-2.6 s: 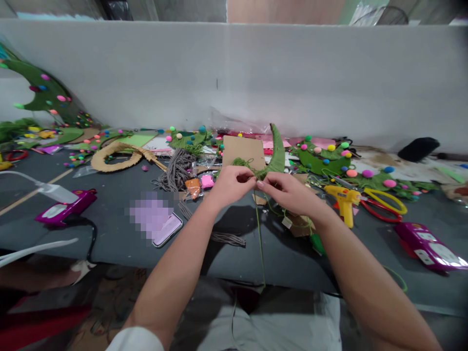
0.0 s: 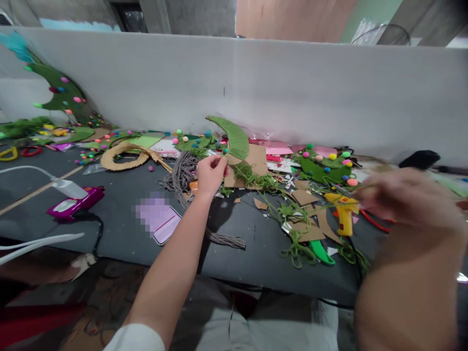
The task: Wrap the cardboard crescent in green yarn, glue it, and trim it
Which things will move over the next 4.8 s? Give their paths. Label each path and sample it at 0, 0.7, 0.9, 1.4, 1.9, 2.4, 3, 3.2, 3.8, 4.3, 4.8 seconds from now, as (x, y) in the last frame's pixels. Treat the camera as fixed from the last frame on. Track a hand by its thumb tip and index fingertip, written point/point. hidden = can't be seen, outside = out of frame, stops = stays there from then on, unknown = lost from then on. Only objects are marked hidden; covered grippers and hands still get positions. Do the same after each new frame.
green yarn-wrapped cardboard crescent: (237, 139) (277, 129) (275, 130) (270, 134) (272, 147) (271, 145) (262, 174) (239, 209) (258, 215) (233, 223) (236, 218)
loose green yarn: (294, 220) (289, 233) (289, 233) (290, 233) (291, 231) (289, 227) (292, 222) (295, 224) (296, 225) (292, 231) (291, 230)
left hand: (228, 159)/(229, 163) (259, 167)/(257, 169) (259, 165)/(256, 169) (256, 164)/(254, 169) (264, 173)/(262, 175) (261, 172)/(260, 177) (259, 182)/(270, 162) (280, 194)/(289, 176) (269, 177)/(264, 176) (264, 192)/(260, 193) (261, 182)/(257, 182)
right hand: (383, 181)/(366, 200) (260, 179)/(259, 181) (261, 180)/(262, 185) (263, 179)/(268, 186) (270, 173)/(272, 185) (272, 173)/(276, 183) (285, 185)/(296, 191) (289, 196)/(298, 203) (272, 180)/(274, 186) (272, 191)/(269, 192) (270, 187)/(269, 193)

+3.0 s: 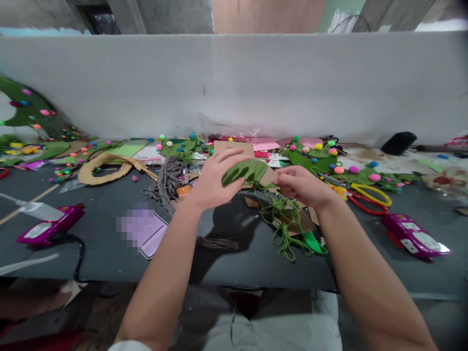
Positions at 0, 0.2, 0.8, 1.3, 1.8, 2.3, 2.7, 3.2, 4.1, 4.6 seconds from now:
green yarn-wrapped cardboard crescent: (247, 173) (227, 211) (247, 215) (224, 226) (226, 221) (228, 216) (228, 217) (229, 220) (213, 222) (223, 243)
loose green yarn: (282, 218) (285, 220) (286, 220) (282, 227) (282, 226) (281, 231) (281, 224) (281, 229) (281, 218) (282, 224)
left hand: (245, 181)/(254, 159) (267, 192)/(274, 171) (254, 175)/(250, 175) (252, 190)/(249, 192) (248, 181)/(244, 181) (245, 180)/(247, 169) (247, 180)/(250, 171) (250, 183)/(249, 169) (239, 187)/(242, 176) (261, 205)/(261, 205)
right hand: (272, 181)/(284, 186) (276, 192)/(286, 198) (258, 178)/(261, 184) (260, 188)/(257, 190) (257, 185)/(258, 191) (249, 193)/(251, 202) (261, 172)/(253, 168) (250, 179)/(251, 176) (274, 171)/(274, 168) (267, 178)/(264, 175)

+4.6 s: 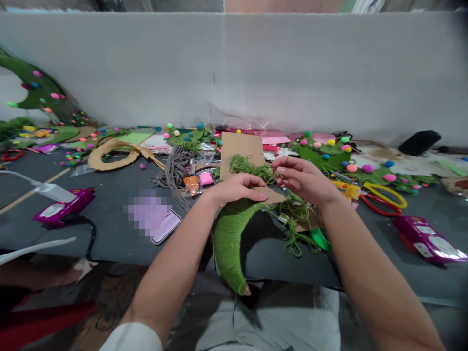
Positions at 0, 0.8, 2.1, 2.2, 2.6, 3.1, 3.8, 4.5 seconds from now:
green yarn-wrapped cardboard crescent: (230, 234) (227, 222) (233, 205) (234, 210) (229, 228) (235, 220) (229, 219) (235, 218)
left hand: (270, 199)/(270, 198) (260, 188)/(263, 166) (249, 167)/(248, 159) (250, 172)/(250, 166) (265, 198)/(267, 195) (264, 186)/(265, 182) (257, 184)/(258, 182) (260, 180)/(261, 174)
right hand: (278, 171)/(274, 168) (278, 170)/(276, 162) (260, 181)/(257, 184) (261, 186)/(255, 187) (266, 186)/(265, 188) (267, 178)/(267, 181) (265, 186)/(259, 188) (264, 179)/(264, 183)

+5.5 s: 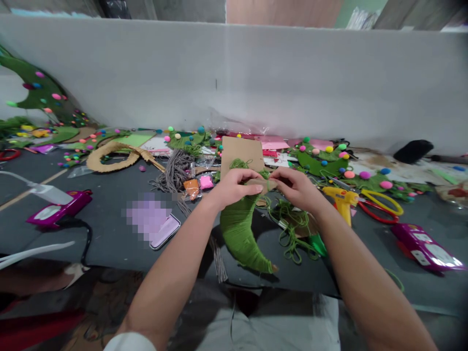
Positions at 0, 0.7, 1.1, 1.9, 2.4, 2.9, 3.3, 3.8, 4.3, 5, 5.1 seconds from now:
green yarn-wrapped cardboard crescent: (237, 224) (232, 229) (238, 220) (230, 228) (231, 226) (235, 221) (228, 232) (238, 221) (231, 228) (235, 219) (232, 218)
loose green yarn: (290, 226) (290, 227) (290, 227) (290, 227) (293, 237) (292, 229) (292, 236) (291, 228) (292, 236) stops
left hand: (264, 190)/(265, 185) (264, 196)/(264, 191) (259, 182)/(260, 177) (262, 194)/(264, 190) (259, 192)/(260, 188) (259, 182)/(259, 177) (263, 198)/(263, 196) (261, 182)/(262, 176) (259, 192)/(260, 190) (257, 179)/(257, 175) (254, 180)/(254, 177)
right hand: (271, 181)/(270, 184) (269, 187)/(267, 190) (266, 185)/(266, 191) (269, 184)/(268, 189) (265, 197)/(262, 200) (269, 186)/(268, 191) (265, 199)/(263, 200) (269, 178)/(267, 184) (264, 196)/(260, 197) (262, 191)/(260, 196) (259, 196)/(258, 201)

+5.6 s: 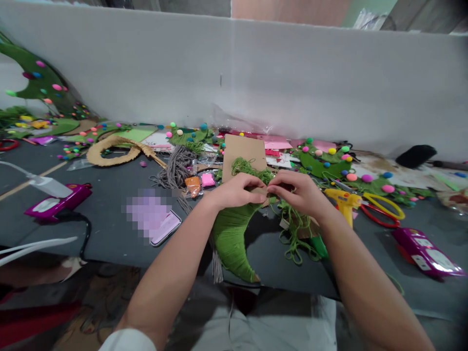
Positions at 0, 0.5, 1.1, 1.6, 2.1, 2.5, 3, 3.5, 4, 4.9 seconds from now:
green yarn-wrapped cardboard crescent: (230, 232) (237, 219) (229, 231) (238, 217) (234, 218) (228, 231) (236, 221) (230, 222) (230, 232) (234, 222)
loose green yarn: (292, 228) (293, 231) (293, 228) (293, 232) (294, 238) (291, 225) (293, 226) (292, 234) (291, 223) (292, 234)
left hand: (268, 200)/(267, 197) (261, 181)/(261, 176) (265, 199)/(266, 195) (261, 180)/(262, 173) (258, 183)/(258, 179) (264, 200)/(266, 196) (263, 185)/(264, 179) (257, 187)/(260, 182) (266, 200)/(268, 194) (260, 185)/(261, 182)
right hand: (270, 188)/(269, 191) (263, 191)/(260, 196) (271, 189)/(268, 191) (265, 190)/(262, 194) (261, 199)/(259, 201) (271, 191)/(269, 193) (266, 190)/(263, 195) (264, 199)/(265, 202) (273, 186)/(273, 189) (265, 195)/(263, 196)

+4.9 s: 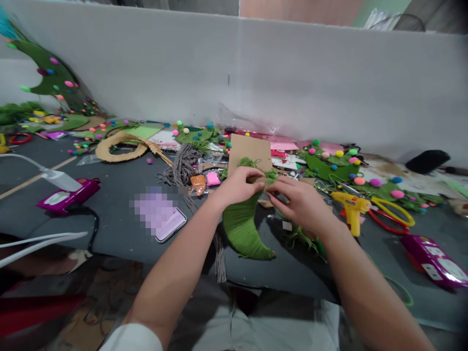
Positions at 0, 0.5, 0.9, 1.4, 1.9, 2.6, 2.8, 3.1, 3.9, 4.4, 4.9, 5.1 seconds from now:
green yarn-wrapped cardboard crescent: (238, 222) (238, 230) (240, 229) (237, 220) (233, 232) (243, 216) (243, 214) (243, 214) (246, 218) (246, 217) (229, 223) (237, 216)
loose green yarn: (298, 236) (297, 222) (297, 223) (299, 237) (297, 224) (297, 231) (298, 233) (298, 233) (294, 227) (292, 224) (300, 214) (301, 212)
left hand: (266, 186)/(267, 183) (275, 197)/(275, 192) (274, 195)/(277, 189) (263, 183)/(264, 179) (273, 200)/(274, 196) (265, 176)/(273, 167) (263, 174)/(269, 165) (262, 174)/(269, 165) (268, 180)/(276, 171) (269, 181)/(271, 169) (263, 192)/(263, 186) (263, 183)/(265, 170)
right hand: (271, 195)/(269, 197) (285, 183)/(284, 187) (282, 183)/(279, 187) (268, 197)/(266, 198) (280, 188)/(280, 191) (274, 184)/(270, 181) (273, 182)/(272, 165) (269, 185)/(268, 164) (278, 173)/(275, 177) (276, 173)/(275, 181) (321, 159)/(311, 166) (308, 167)/(303, 176)

